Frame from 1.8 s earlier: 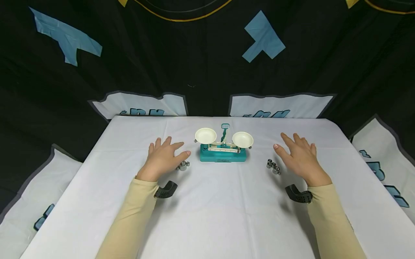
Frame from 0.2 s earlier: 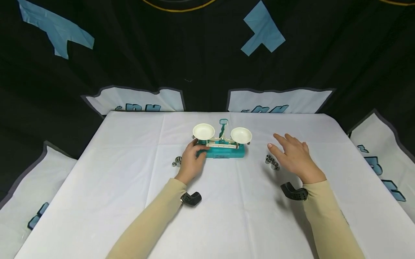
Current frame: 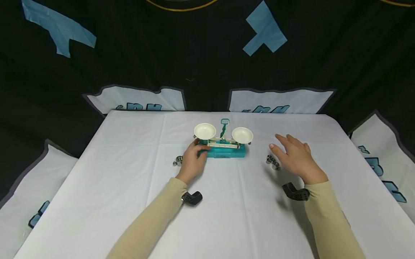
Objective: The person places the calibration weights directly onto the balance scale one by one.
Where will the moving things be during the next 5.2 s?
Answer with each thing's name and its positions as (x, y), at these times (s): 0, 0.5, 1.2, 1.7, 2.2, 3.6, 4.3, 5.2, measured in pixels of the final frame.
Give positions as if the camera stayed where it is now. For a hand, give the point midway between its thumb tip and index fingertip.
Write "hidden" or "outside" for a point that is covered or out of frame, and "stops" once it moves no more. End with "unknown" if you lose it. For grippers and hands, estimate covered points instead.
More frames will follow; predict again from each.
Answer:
large steel calibration weight: (276, 165) (276, 165) (276, 165) (276, 165) (276, 165) (277, 165) (261, 139) (239, 134)
right hand: (267, 140) (268, 140) (273, 138) (271, 160) (269, 165) (272, 162) (257, 137) (236, 131)

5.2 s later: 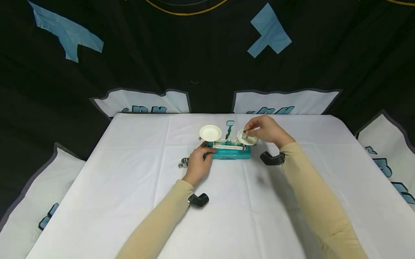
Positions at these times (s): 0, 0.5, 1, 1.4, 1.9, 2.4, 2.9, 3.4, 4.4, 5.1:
right hand: (241, 133) (239, 134) (238, 134) (248, 126) (273, 136) (284, 144) (285, 147) (283, 159) (279, 168) (278, 168)

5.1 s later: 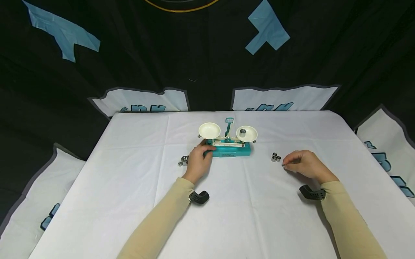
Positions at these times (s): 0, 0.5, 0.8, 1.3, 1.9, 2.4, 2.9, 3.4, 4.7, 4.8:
tiny steel calibration weight: (283, 165) (284, 163) (284, 161) (279, 150) (256, 131) (247, 130) stops
right hand: (277, 165) (278, 163) (279, 161) (274, 149) (252, 131) (243, 129) (241, 131) (241, 131) (284, 134) (284, 136)

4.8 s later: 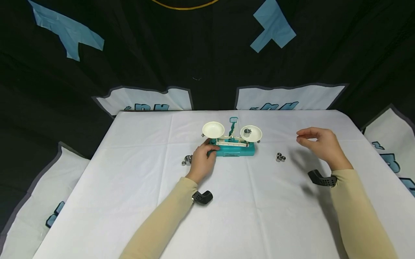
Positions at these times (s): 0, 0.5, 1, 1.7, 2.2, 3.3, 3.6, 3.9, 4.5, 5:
medium steel calibration weight: (283, 158) (283, 158) (283, 158) (282, 157) (282, 158) (282, 158) (283, 158) (285, 155) (276, 135) (259, 127)
right hand: (290, 136) (288, 143) (284, 151) (277, 158) (277, 157) (277, 158) (279, 157) (281, 152) (272, 134) (254, 126)

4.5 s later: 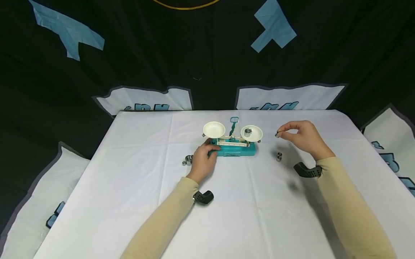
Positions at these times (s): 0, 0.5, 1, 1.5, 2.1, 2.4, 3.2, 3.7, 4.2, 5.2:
medium steel calibration weight: (277, 135) (260, 127) (254, 133) stops
right hand: (272, 134) (255, 126) (249, 132) (247, 131) (247, 130) (247, 130) (274, 127) (285, 132) (282, 141) (273, 152)

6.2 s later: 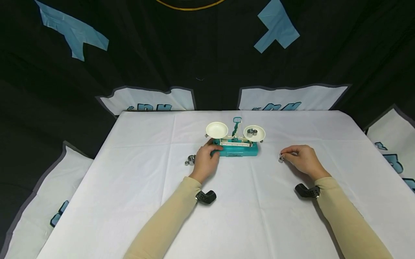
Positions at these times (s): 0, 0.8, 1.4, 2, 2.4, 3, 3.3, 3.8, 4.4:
small steel calibration weight: (281, 156) (280, 140) (267, 129) (259, 132) stops
right hand: (277, 154) (276, 138) (263, 127) (255, 131) (253, 133) (251, 132) (250, 131) (250, 131) (265, 128)

